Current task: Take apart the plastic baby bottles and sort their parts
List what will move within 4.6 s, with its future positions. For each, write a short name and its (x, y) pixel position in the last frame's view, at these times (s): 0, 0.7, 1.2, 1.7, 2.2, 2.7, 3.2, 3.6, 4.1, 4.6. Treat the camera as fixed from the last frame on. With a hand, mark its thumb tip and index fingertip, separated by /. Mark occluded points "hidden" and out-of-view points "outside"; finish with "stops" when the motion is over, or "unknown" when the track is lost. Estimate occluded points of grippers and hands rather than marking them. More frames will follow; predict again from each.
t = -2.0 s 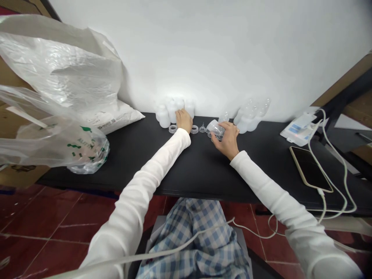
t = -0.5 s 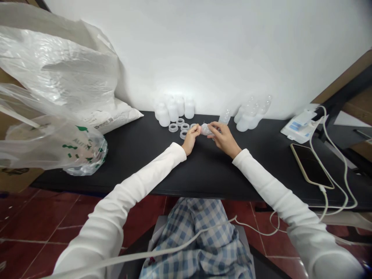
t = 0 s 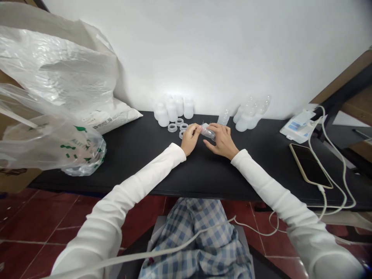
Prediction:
clear bottle cap: (211, 134) (209, 132) (207, 134) (205, 135) (197, 141) (201, 142) (234, 124) (233, 128) stops
translucent screw ring: (205, 129) (201, 129) (198, 131) (195, 129) (195, 128) (195, 128) (194, 128) (194, 129) (196, 128) (207, 131)
clear silicone nipple: hidden hidden hidden hidden (196, 129) (195, 128) (195, 128) (195, 129) (200, 128) (213, 133)
left hand: (202, 126)/(200, 133) (198, 121)/(196, 133) (197, 123)/(194, 134) (193, 120)/(188, 132) (192, 119)/(189, 131) (191, 119)/(189, 131) (188, 119)/(188, 130) (189, 120)/(189, 130) (194, 119)/(192, 130) (207, 129)/(205, 134)
right hand: (204, 140)/(205, 128) (206, 135)/(204, 131) (205, 139)/(202, 129) (213, 133)/(205, 131) (197, 149)/(192, 142) (199, 146)/(197, 139) (229, 123)/(232, 115) (231, 123)/(234, 125) (233, 120)/(234, 120) (210, 139)/(211, 132)

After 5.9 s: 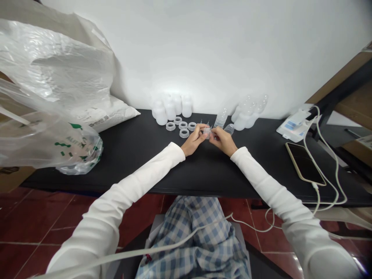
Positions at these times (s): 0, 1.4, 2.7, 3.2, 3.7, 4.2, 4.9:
translucent screw ring: (206, 133) (181, 116) hidden hidden hidden hidden (187, 120)
frosted baby bottle body: (241, 122) (241, 122) (241, 122) (241, 122) (243, 122) (245, 123) (229, 128)
clear bottle cap: (251, 105) (251, 105) (251, 105) (251, 105) (260, 108) (267, 118) (258, 124)
translucent screw ring: hidden hidden hidden hidden hidden (258, 120) (247, 125)
left hand: (207, 132)/(209, 129) (186, 116)/(182, 106) (189, 120)/(189, 121) (190, 118)/(191, 122) (195, 124)/(196, 130) (193, 129)/(197, 125) (208, 136)/(211, 120)
right hand: (210, 135)/(210, 137) (207, 139)/(206, 135) (253, 114)/(260, 101) (250, 114)/(257, 101) (250, 113)/(258, 109) (264, 112)/(266, 111) (261, 118)/(262, 119)

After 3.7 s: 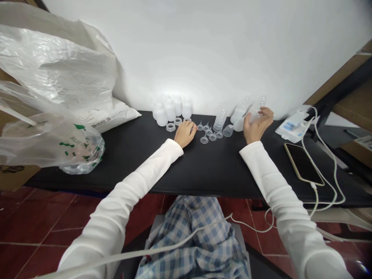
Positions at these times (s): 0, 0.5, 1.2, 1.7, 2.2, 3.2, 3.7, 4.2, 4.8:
frosted baby bottle body: (241, 122) (243, 124) (227, 128) (209, 133) (202, 135) (197, 129) (194, 127) (194, 127) (191, 125)
clear bottle cap: (257, 109) (265, 119) (255, 124) (228, 129) (225, 136) (220, 130) (217, 131) (217, 130) (217, 127)
translucent screw ring: hidden (256, 121) (245, 126) (223, 130) (217, 136) (212, 129) (208, 129) (209, 129) (205, 125)
left hand: (195, 125)/(196, 131) (193, 130)/(197, 126) (207, 137)/(210, 121) (205, 136)/(204, 128) (192, 122)/(198, 130) (184, 117)/(192, 125) (179, 111)/(190, 123) (181, 114)/(189, 124) (179, 112)/(186, 122)
right hand: (248, 114)/(256, 110) (262, 113)/(265, 112) (259, 119)/(259, 120) (231, 121)/(222, 127) (224, 128)/(219, 134) (211, 135)/(212, 124) (212, 135)/(209, 135) (211, 134)/(212, 124) (214, 131)/(213, 126)

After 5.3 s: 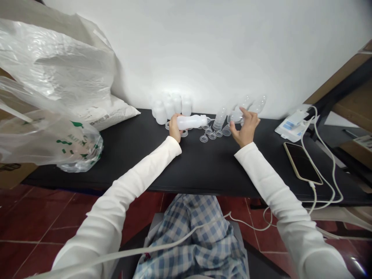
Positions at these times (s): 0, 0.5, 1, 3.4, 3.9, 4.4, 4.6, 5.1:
frosted baby bottle body: (188, 122) (190, 123) (193, 126) (197, 129) (199, 130) (196, 128) (196, 128) (182, 116)
clear bottle cap: (236, 117) (231, 125) (230, 124) hidden hidden hidden hidden hidden
translucent screw ring: (203, 121) (205, 123) (207, 125) (212, 131) (215, 132) (212, 130) (211, 130) (217, 127)
clear silicone nipple: (210, 120) (211, 123) (214, 126) (218, 132) (220, 133) (218, 131) (218, 131) (222, 130)
left hand: (176, 110)/(183, 119) (178, 112)/(185, 120) (181, 112)/(188, 122) (184, 114)/(192, 124) (187, 115)/(196, 126) (184, 114)/(192, 124) (185, 114)/(192, 123) (163, 109)/(176, 114)
right hand: (230, 122)/(237, 108) (226, 125)/(230, 119) (230, 121)/(230, 116) (211, 135)/(212, 129) (218, 132)/(214, 131) (210, 134)/(213, 125) (210, 134)/(212, 125) (217, 131)/(218, 123)

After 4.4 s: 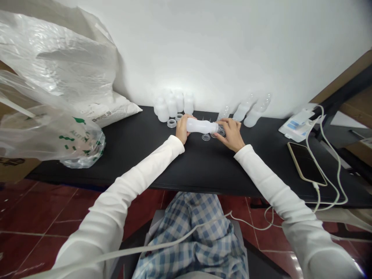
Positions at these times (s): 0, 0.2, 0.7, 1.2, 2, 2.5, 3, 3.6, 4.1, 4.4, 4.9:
frosted baby bottle body: (199, 126) (199, 126) (185, 113) (156, 112) (157, 112) (158, 109) (157, 114) stops
translucent screw ring: (214, 128) (214, 128) (220, 125) (220, 125) (216, 126) (212, 125) (206, 126) (203, 131) (203, 132) (203, 134) (199, 134)
clear silicone nipple: (221, 129) (220, 129) (225, 128) (224, 129) (221, 129) (217, 129) (211, 128) (206, 133) (206, 134) (206, 135) (212, 133)
left hand: (187, 111)/(194, 121) (188, 111)/(195, 121) (165, 106)/(178, 111) (165, 119)/(149, 113) (164, 125)/(151, 119) (167, 122)/(163, 118) (201, 123)/(203, 125) (207, 123)/(200, 133) (207, 122)/(198, 132) (209, 122)/(200, 133) (200, 118)/(200, 133)
right hand: (213, 132)/(215, 123) (213, 133)/(215, 123) (219, 129)/(221, 121) (215, 130)/(220, 119) (213, 132)/(216, 121) (210, 132)/(212, 119) (204, 133)/(205, 124) (202, 138)/(206, 136) (204, 137)/(204, 134) (207, 137)/(205, 135) (215, 134)/(208, 133)

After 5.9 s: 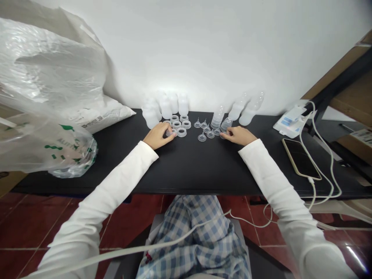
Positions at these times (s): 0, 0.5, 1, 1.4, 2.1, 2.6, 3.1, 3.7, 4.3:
frosted baby bottle body: (247, 115) (247, 115) (247, 115) (249, 114) (250, 111) (256, 105) (201, 121) (197, 127) (192, 128)
clear bottle top with cap, ring and nipple: (257, 100) (257, 100) (257, 100) (258, 101) (259, 99) (281, 101) (224, 114) (219, 127) (213, 133)
left hand: (175, 135)/(170, 135) (173, 136)/(168, 134) (175, 135)/(172, 125) (185, 134)/(187, 124) (188, 132)/(189, 126) (197, 130)/(195, 116) (196, 128)/(193, 115) (187, 122)/(188, 121) (177, 115)/(182, 123)
right hand: (220, 134)/(230, 137) (220, 132)/(229, 136) (243, 114)/(241, 117) (246, 114)/(263, 105) (245, 120)/(267, 104) (240, 108)/(277, 94) (220, 122)/(226, 112) (216, 124)/(213, 124) (206, 136)/(204, 135)

